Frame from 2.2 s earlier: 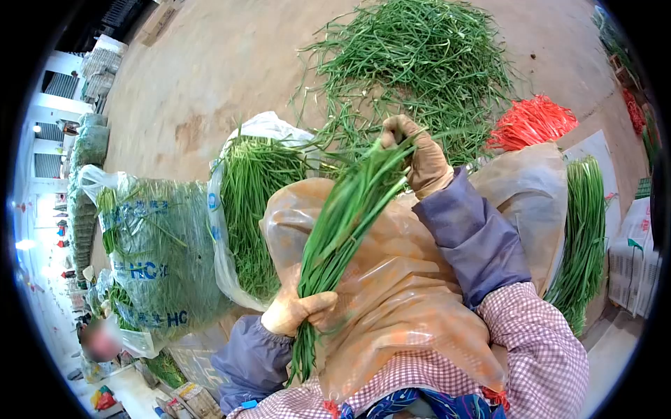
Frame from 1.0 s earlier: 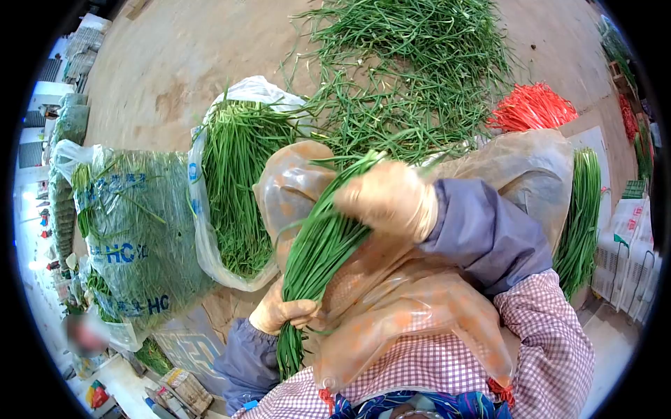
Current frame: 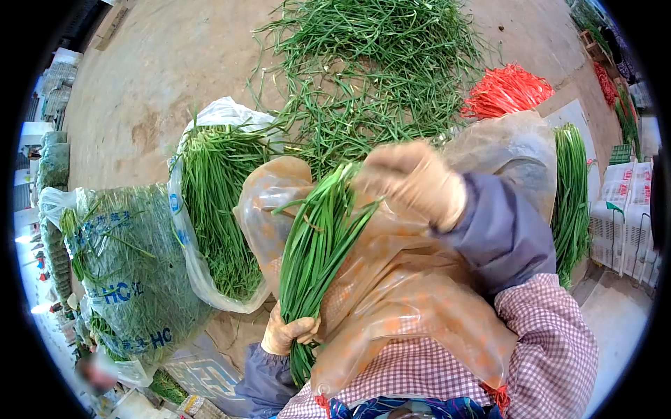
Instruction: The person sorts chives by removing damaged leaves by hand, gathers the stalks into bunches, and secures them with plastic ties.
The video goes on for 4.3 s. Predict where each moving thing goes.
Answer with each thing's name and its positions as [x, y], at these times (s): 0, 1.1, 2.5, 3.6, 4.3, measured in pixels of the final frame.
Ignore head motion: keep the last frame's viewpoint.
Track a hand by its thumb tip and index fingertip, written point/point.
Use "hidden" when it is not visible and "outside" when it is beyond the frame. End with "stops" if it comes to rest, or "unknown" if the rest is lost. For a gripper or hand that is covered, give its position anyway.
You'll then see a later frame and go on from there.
handful of green chives: [318, 246] [315, 244] [313, 242] [323, 249] [335, 241]
left hand: [313, 320]/[313, 297] [304, 320]/[316, 305] [311, 319]/[320, 306] [337, 313]/[328, 287] [335, 313]/[321, 283]
right hand: [357, 179]/[355, 176] [380, 123]/[378, 106] [420, 102]/[415, 101] [323, 221]/[308, 204] [529, 81]/[509, 67]

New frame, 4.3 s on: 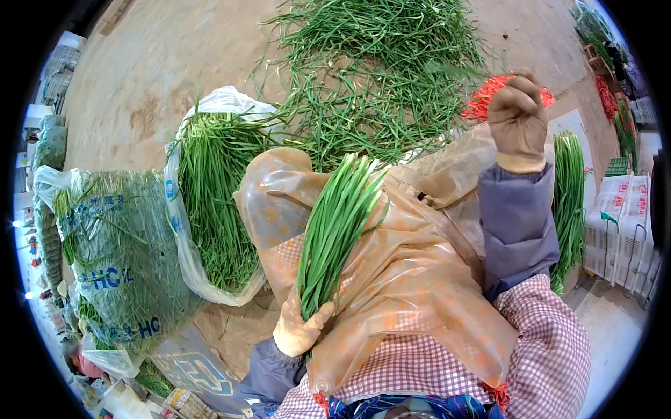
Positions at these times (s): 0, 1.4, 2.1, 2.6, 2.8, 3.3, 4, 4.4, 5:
handful of green chives: [333, 233] [374, 251] [394, 239] [382, 228] [365, 225] [366, 222] [369, 227] [373, 231] [375, 232]
left hand: [331, 307]/[318, 275] [362, 226]/[346, 192] [399, 234]/[387, 178] [388, 247]/[392, 230] [370, 239]/[375, 221] [389, 247]/[382, 216] [388, 257]/[386, 228] stops
right hand: [533, 84]/[514, 69] [389, 182]/[363, 174] [412, 176]/[384, 161] [442, 106]/[433, 112] [421, 154]/[416, 169] [388, 207]/[385, 198] [429, 80]/[413, 64] [411, 108]/[382, 110] [411, 91]/[408, 97]

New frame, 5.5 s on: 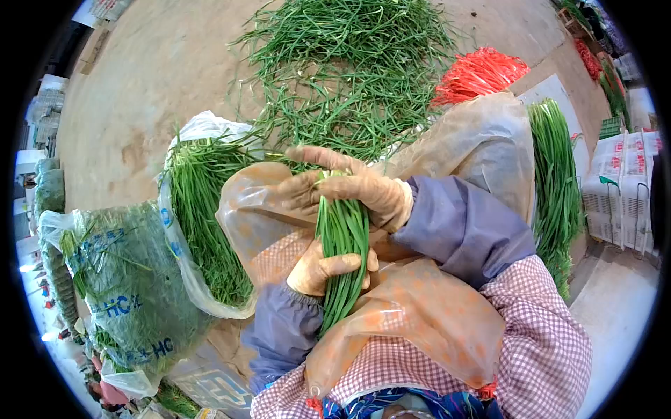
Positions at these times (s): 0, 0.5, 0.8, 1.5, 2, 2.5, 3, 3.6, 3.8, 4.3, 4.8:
handful of green chives: [343, 239] [410, 158] [411, 149] [408, 138] [408, 150] [396, 159] [405, 156] [398, 164] [396, 168] [382, 170] [379, 170]
left hand: [355, 260]/[365, 235] [342, 277]/[352, 249] [282, 251]/[264, 213] [396, 178]/[378, 173] [390, 172]/[386, 183] [262, 159]/[245, 131] [314, 140]/[329, 146] [350, 233]/[339, 216] [353, 228]/[347, 214] [287, 233]/[296, 234] [351, 245]/[345, 245]
right hand: [324, 180]/[292, 158] [472, 27]/[454, 21] [486, 27]/[472, 23] [453, 43]/[451, 50] [448, 47]/[442, 48] [464, 36]/[457, 38] [467, 43]/[459, 43] [443, 51]/[437, 53] [443, 51]/[438, 53] [442, 53]/[436, 54] [435, 57]/[430, 60]

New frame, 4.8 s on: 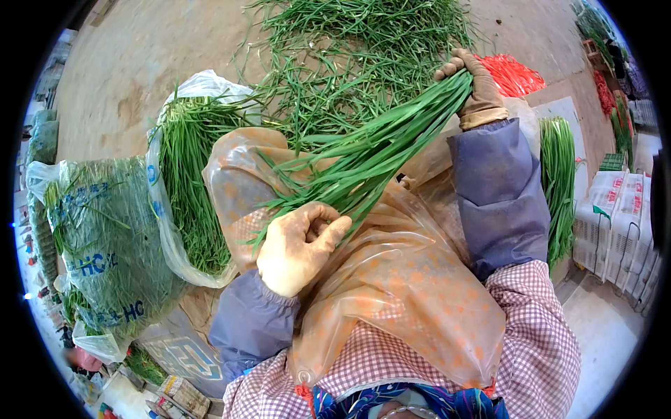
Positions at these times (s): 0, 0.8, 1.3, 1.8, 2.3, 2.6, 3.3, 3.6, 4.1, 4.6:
handful of green chives: [380, 152] [385, 144] [374, 148] [457, 93] [463, 106] [539, 130] [601, 143] [599, 212] [575, 183] hidden
red plastic tie: hidden hidden hidden [527, 168] [527, 168] [527, 168] [527, 168] [527, 168] [527, 168] [596, 166]
left hand: [341, 224]/[334, 224] [360, 182]/[357, 170] [239, 153]/[242, 152] [442, 138]/[419, 47] [329, 139]/[340, 116] [530, 165]/[522, 35] [608, 167]/[593, 97] [606, 220]/[601, 181] [562, 177]/[545, 168] [567, 167]/[568, 159]
right hand: [459, 49]/[453, 51] [452, 50]/[448, 52] [469, 44]/[466, 46] [476, 34]/[477, 31] [590, 91]/[583, 86] [550, 79]/[547, 75] [586, 213]/[593, 134] [590, 232]/[592, 205] [571, 186]/[584, 162] [543, 178]/[573, 155]

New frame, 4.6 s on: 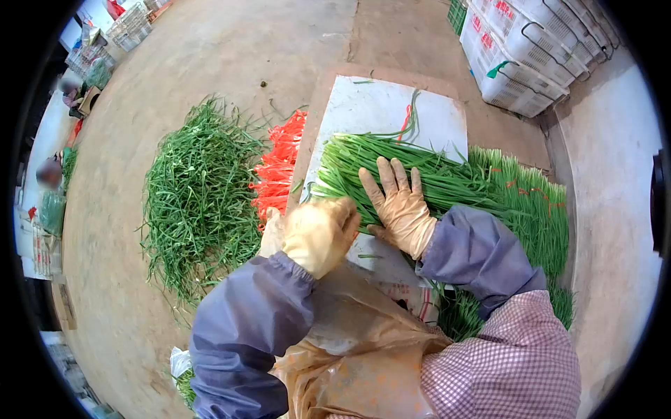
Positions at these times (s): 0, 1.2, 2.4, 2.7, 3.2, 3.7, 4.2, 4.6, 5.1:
large bundle of sorted chives: [398, 183] [413, 178] [411, 206] [407, 199] [403, 195] [358, 236] stops
red plastic tie: [405, 122] [360, 205] [376, 218] [380, 214] [390, 214] [358, 226] [338, 198] [338, 190] [335, 196]
left hand: [353, 223]/[351, 207] [350, 211]/[378, 172] [364, 217]/[367, 213] [366, 219]/[369, 211] [363, 219]/[369, 211] [326, 248]/[327, 243] [322, 229]/[321, 224] [328, 212]/[326, 207] [326, 209]/[323, 206]
right hand: [371, 228]/[365, 170] [364, 208]/[365, 207] [373, 162]/[381, 149] [408, 135]/[405, 143] [398, 135]/[403, 133] [335, 187]/[337, 183] [335, 190]/[332, 182] [340, 184]/[336, 179] [340, 201]/[332, 199]

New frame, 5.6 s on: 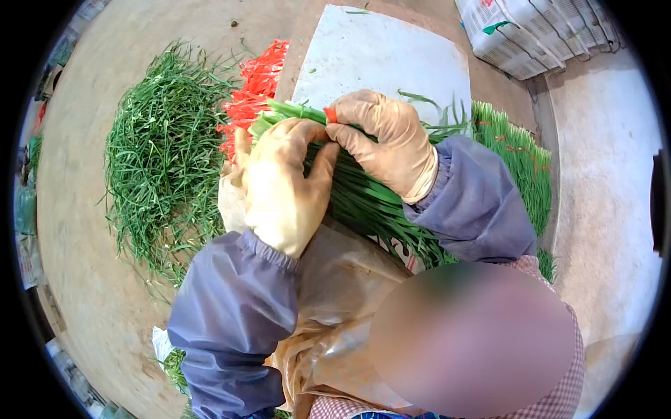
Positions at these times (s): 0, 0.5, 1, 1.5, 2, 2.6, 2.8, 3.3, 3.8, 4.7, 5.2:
large bundle of sorted chives: [359, 183] [377, 157] [372, 98] [385, 111] outside [386, 52] [403, 89] [410, 88] [396, 86] [402, 111] [415, 126]
red plastic tie: [330, 115] [335, 104] [323, 124] [333, 121] [399, 93] [385, 89] [379, 88] [360, 84] [344, 112] [353, 167] [453, 208]
left hand: [325, 153]/[316, 128] [296, 163]/[319, 96] [304, 121]/[293, 80] [354, 152]/[319, 93] [419, 134]/outside [361, 159]/[353, 72] [356, 153]/[339, 55] [346, 165]/[347, 79] [315, 84]/[317, 51] [338, 151]/[336, 74] [344, 175]/[357, 97]
right hand: [333, 135]/[330, 120] [331, 68]/[333, 65] [345, 184]/[344, 193] [337, 173]/[329, 172] [390, 140]/[373, 122] [332, 135]/[319, 127] [337, 158]/[330, 161] [353, 104]/[358, 105] [338, 154]/[334, 169] [349, 216]/[347, 236] [510, 158]/[506, 153]

